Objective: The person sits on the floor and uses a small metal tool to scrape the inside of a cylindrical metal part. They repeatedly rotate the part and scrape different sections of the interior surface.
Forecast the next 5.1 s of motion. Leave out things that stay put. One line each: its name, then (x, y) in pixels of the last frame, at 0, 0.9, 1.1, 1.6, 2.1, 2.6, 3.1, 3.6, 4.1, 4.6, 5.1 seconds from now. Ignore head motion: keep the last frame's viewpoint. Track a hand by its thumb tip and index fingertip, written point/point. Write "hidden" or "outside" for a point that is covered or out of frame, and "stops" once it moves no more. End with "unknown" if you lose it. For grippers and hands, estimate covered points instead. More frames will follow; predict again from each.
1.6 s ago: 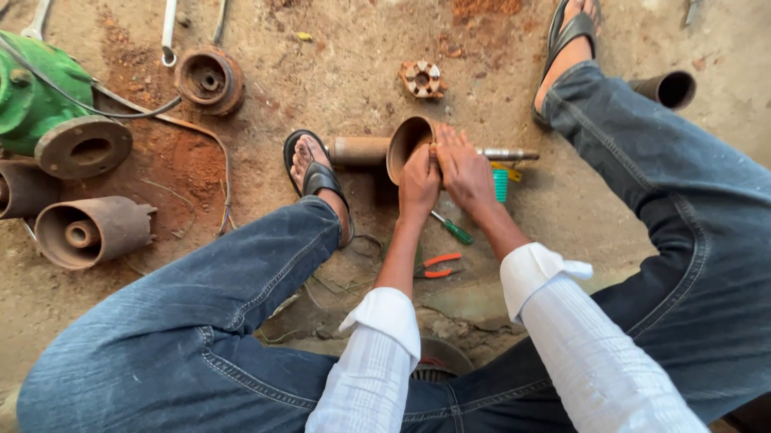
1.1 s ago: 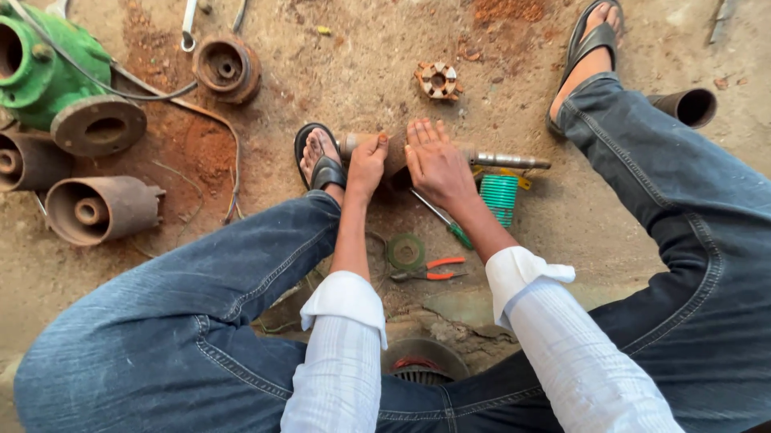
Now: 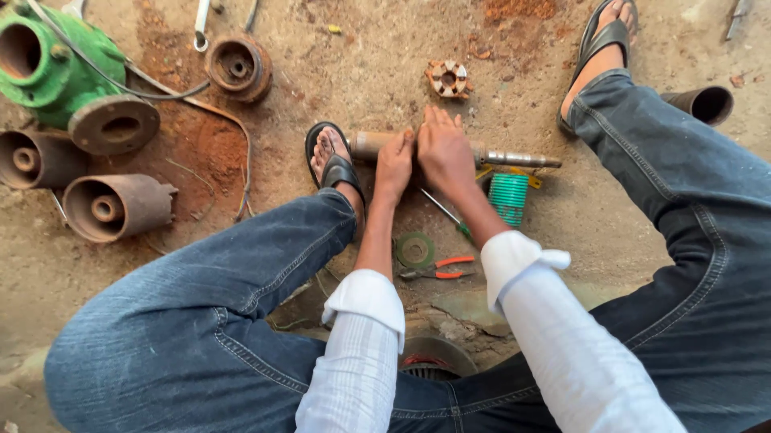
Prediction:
left hand: (408, 134)/(411, 141) (399, 127)/(411, 134) (402, 129)/(408, 132) (402, 126)/(410, 135) (400, 127)/(410, 129) (396, 124)/(407, 128) (401, 129)/(410, 136) (403, 129)/(413, 136) (401, 126)/(413, 131) (402, 130)/(414, 138) (403, 126)/(414, 124)
right hand: (425, 127)/(433, 108) (418, 166)/(412, 137) (421, 122)/(423, 102) (423, 117)/(424, 102) (413, 122)/(418, 105) (416, 123)/(420, 102) (420, 132)/(425, 113) (421, 134)/(427, 118) (420, 133)/(423, 116) (427, 135)/(431, 110) (416, 131)/(420, 115)

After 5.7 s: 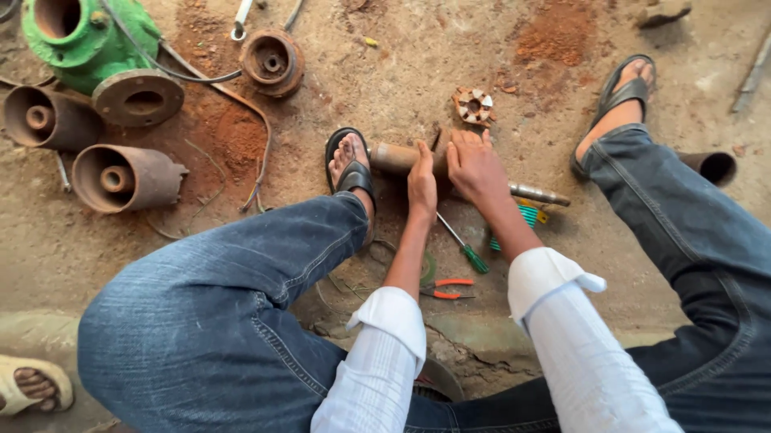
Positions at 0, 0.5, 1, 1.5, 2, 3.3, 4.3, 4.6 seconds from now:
rusty cylindrical metal housing: (454, 161) (465, 168) (459, 164) (470, 156) (456, 157) (449, 162) (449, 153) (448, 152)
small flat metal scraper: (435, 142) (453, 150) (472, 158) (460, 159) (462, 174) (436, 167) (429, 157) (421, 155)
left hand: (419, 143)/(424, 140) (458, 148)/(451, 155) (481, 156)/(474, 164) (456, 178)/(457, 166) (463, 178)/(463, 166) (430, 183)/(436, 173) (428, 176)/(432, 160) (422, 181)/(429, 159)
right hand: (451, 148)/(455, 133) (464, 168)/(467, 144) (487, 160)/(488, 131) (465, 177)/(482, 145) (475, 170)/(479, 146) (453, 144)/(459, 134) (436, 151)/(439, 128) (426, 159)/(435, 134)

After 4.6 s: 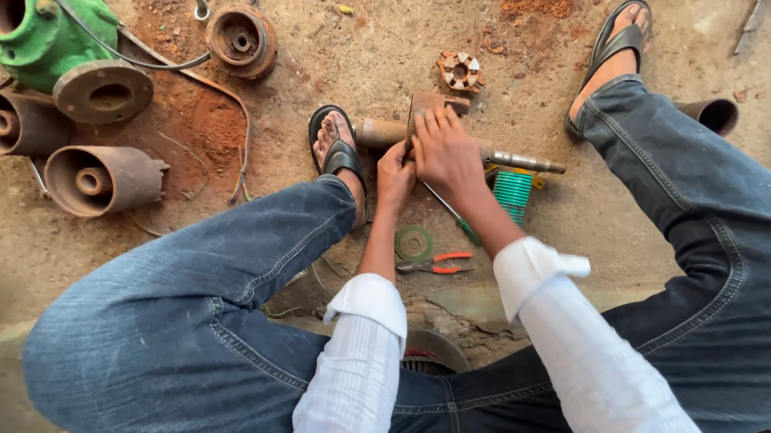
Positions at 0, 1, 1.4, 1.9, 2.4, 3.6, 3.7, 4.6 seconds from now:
rusty cylindrical metal housing: (436, 130) (429, 135) (426, 147) (429, 147) (419, 157) (414, 160) (414, 165) (419, 171)
small flat metal scraper: (410, 136) (409, 154) (422, 158) (426, 152) hidden hidden (417, 160) (412, 155)
left hand: (413, 162)/(418, 139) (419, 161)/(418, 152) (423, 176)/(424, 158) (420, 171)/(425, 153) (436, 159)/(431, 144) (419, 167)/(417, 140) (419, 173)/(419, 147) (412, 175)/(412, 152)
right hand: (414, 139)/(422, 112) (411, 135)/(416, 107) (422, 130)/(429, 120) (431, 152)/(437, 127) (413, 153)/(415, 128) (408, 156)/(415, 130) (415, 150)/(424, 126) (417, 152)/(426, 142)

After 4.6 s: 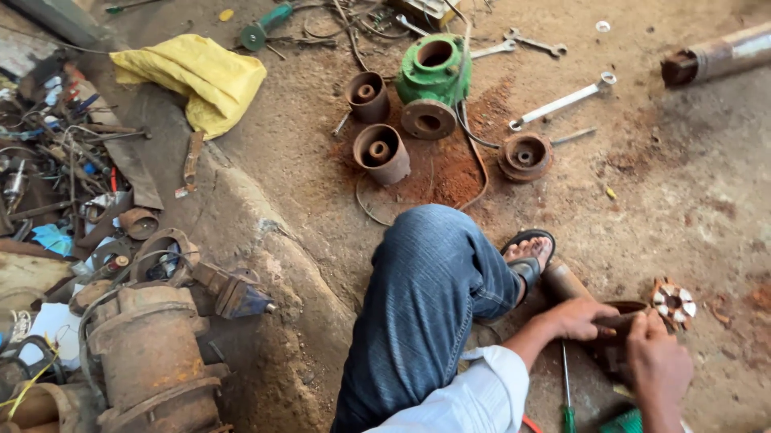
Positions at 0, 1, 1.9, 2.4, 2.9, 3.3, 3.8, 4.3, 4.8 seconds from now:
rusty cylindrical metal housing: (622, 334) (641, 328) (648, 328) (653, 327) (647, 329) (654, 323) (660, 320) (647, 312) (646, 316)
small flat metal scraper: (618, 319) (624, 310) (623, 311) (623, 311) (627, 313) (621, 308) (631, 293) hidden hidden
left hand: (603, 332)/(619, 317) (607, 323)/(625, 311) (611, 323)/(629, 309) (607, 324)/(631, 308) (620, 330)/(632, 316) (607, 324)/(633, 312) (629, 307)/(635, 308) (640, 285)/(646, 309) (633, 290)/(648, 308)
right hand: (640, 319)/(648, 320) (661, 312)/(669, 307) (653, 315)/(660, 302) (657, 309)/(666, 298) (662, 313)/(669, 309) (650, 306)/(658, 291) (639, 323)/(654, 306) (632, 328)/(655, 311) (630, 326)/(653, 304)

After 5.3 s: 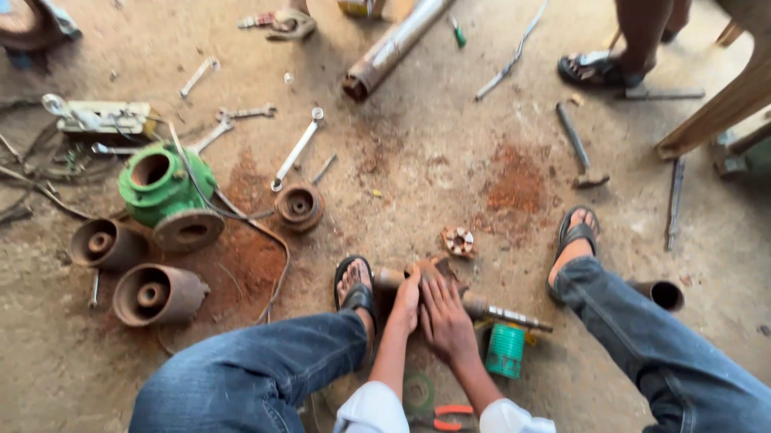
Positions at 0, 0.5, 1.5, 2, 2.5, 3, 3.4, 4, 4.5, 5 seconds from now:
left hand: (414, 265)/(432, 271) (413, 268)/(429, 275) (407, 274)/(423, 278) (409, 269)/(419, 274) (410, 267)/(423, 273) (410, 269)/(423, 277) (411, 271)/(426, 278) (402, 272)/(415, 278) (413, 276)/(421, 301) (417, 273)/(421, 297)
right hand: (424, 309)/(428, 281) (421, 316)/(423, 290) (423, 316)/(420, 292) (426, 315)/(429, 288) (437, 307)/(453, 282) (430, 328)/(429, 304) (431, 305)/(438, 280) (425, 294)/(426, 270) (428, 287)/(428, 267) (429, 296)/(428, 274)

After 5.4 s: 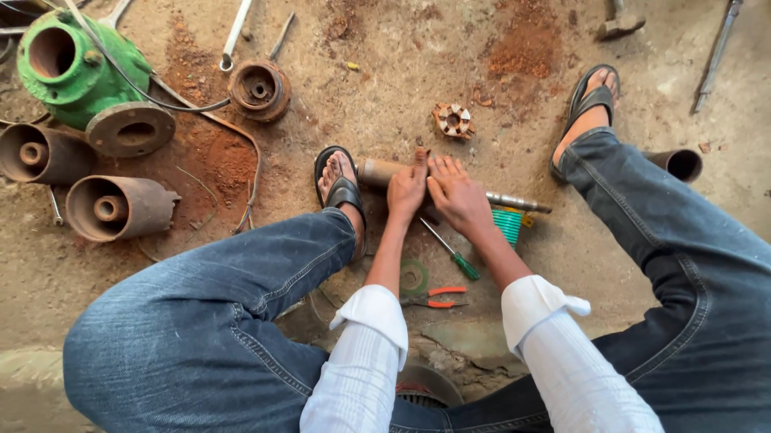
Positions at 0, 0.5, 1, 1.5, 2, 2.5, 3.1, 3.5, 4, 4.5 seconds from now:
rusty cylindrical metal housing: (438, 184) (441, 165) (438, 165) (442, 167) (436, 165) (435, 169) (432, 175) (429, 186) (426, 181) (421, 181)
small flat metal scraper: hidden hidden (448, 160) (443, 166) (443, 169) (444, 171) (442, 173) (441, 174) (439, 173) hidden
left hand: (422, 152)/(420, 180) (445, 151)/(434, 173) (446, 173)/(444, 168) (440, 176)/(444, 168) (438, 183)/(445, 173) (436, 183)/(440, 175) (434, 188)/(439, 174) (432, 193)/(436, 185) (430, 193)/(433, 186) (428, 190)/(438, 172)
right hand: (431, 182)/(433, 159) (446, 173)/(453, 151) (461, 171)/(464, 150) (459, 172)/(459, 155) (464, 158)/(467, 148) (455, 170)/(463, 155) (452, 173)/(461, 156) (448, 178)/(461, 160) (445, 171)/(451, 155) (434, 171)/(447, 150)

